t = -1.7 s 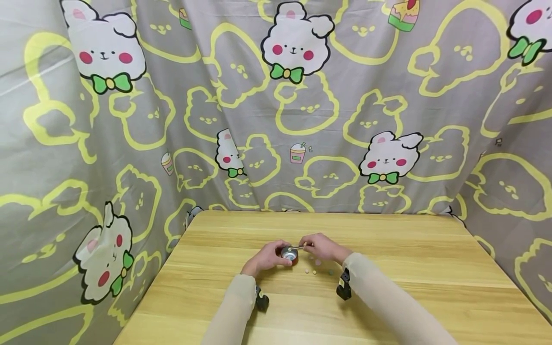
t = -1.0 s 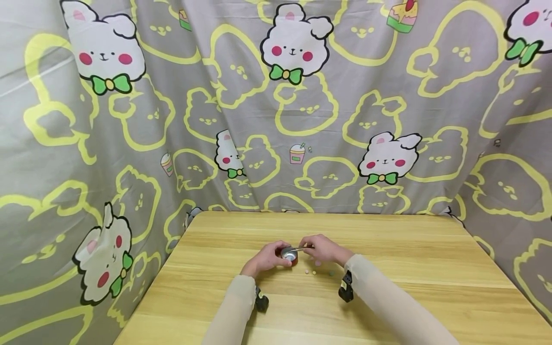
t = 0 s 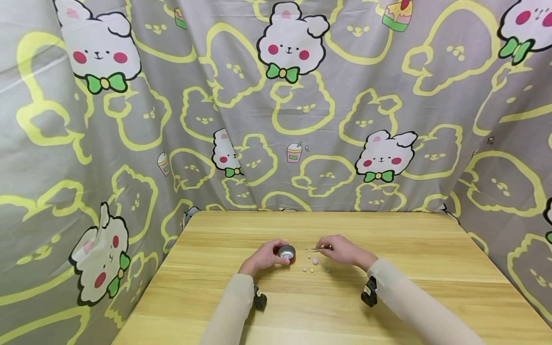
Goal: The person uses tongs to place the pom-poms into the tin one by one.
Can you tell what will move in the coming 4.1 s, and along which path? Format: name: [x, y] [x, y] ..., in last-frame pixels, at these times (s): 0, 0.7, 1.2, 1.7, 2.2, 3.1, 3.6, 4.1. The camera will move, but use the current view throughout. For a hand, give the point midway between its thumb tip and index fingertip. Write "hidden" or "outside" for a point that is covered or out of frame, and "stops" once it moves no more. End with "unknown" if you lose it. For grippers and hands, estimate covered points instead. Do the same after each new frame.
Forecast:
metal tongs: [320, 249] [336, 257] [340, 265] [340, 267] [341, 267] [343, 265] [341, 257] [336, 250]
green pom-pom: [328, 270] [328, 270] [328, 270] [328, 270] [328, 270] [330, 268] [328, 260] [323, 252]
right hand: [318, 252] [334, 261] [340, 269] [341, 271] [342, 270] [344, 269] [342, 261] [337, 254]

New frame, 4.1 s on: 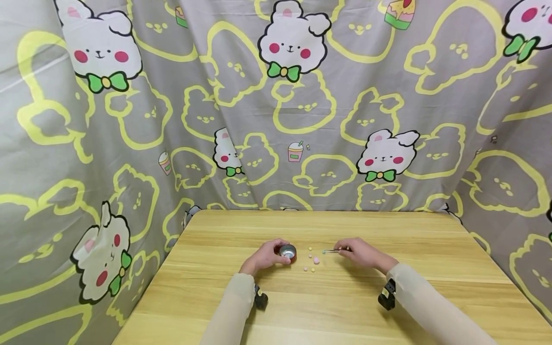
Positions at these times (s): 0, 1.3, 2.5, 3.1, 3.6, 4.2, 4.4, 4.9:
metal tongs: [337, 250] [312, 242] [297, 246] [298, 247] [305, 243] [322, 247] [327, 249] [329, 253]
green pom-pom: [324, 252] [301, 244] [288, 249] [290, 254] stops
right hand: [338, 254] [313, 245] [301, 249] [301, 249] [306, 246] [320, 249] [326, 253] [329, 257]

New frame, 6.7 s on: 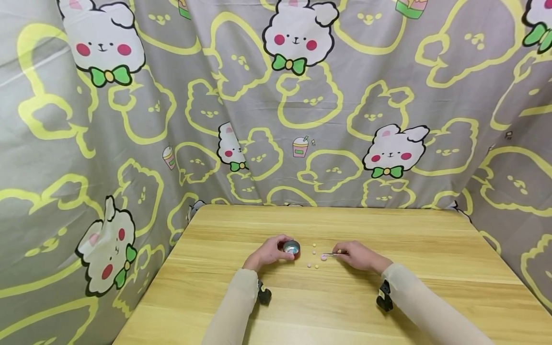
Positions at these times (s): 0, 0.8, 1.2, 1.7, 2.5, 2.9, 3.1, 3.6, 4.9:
metal tongs: [336, 254] [335, 252] [335, 249] [331, 244] [316, 239] [308, 242] [305, 242] [303, 245] [310, 246]
large pink pom-pom: [323, 257] [324, 255] [323, 252] [319, 246] [304, 241] [296, 244] [295, 245] [292, 248] [296, 250]
right hand: [335, 258] [336, 256] [336, 253] [331, 247] [315, 242] [308, 244] [305, 245] [303, 248] [311, 250]

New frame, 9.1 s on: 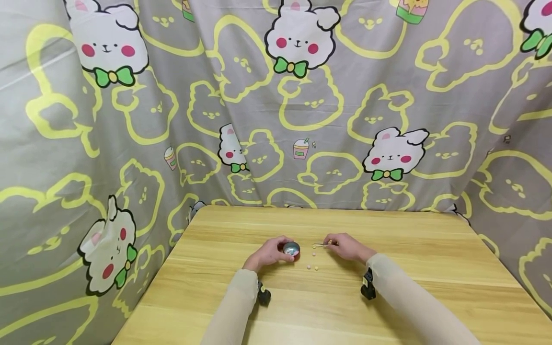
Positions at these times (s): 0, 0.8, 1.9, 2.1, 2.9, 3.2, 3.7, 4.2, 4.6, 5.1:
metal tongs: [326, 243] [326, 244] [328, 244] [329, 244] [319, 243] [313, 243] [305, 245] stops
yellow pom-pom: [315, 246] [315, 246] [317, 246] [317, 245] [308, 244] [302, 244] [295, 247] [293, 247] stops
right hand: [326, 248] [326, 248] [329, 248] [330, 247] [320, 245] [313, 246] [306, 248] stops

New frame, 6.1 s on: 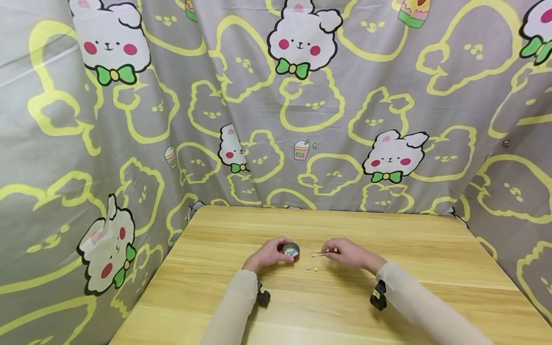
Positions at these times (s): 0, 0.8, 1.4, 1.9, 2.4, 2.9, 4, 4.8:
metal tongs: [326, 253] [330, 264] [327, 264] [327, 264] [328, 265] [328, 264] [328, 249] [318, 243]
yellow pom-pom: [316, 269] [316, 269] [316, 269] [316, 269] [316, 267] [316, 266] [315, 251] [306, 244]
right hand: [324, 256] [331, 268] [328, 269] [328, 268] [329, 268] [329, 267] [329, 252] [318, 245]

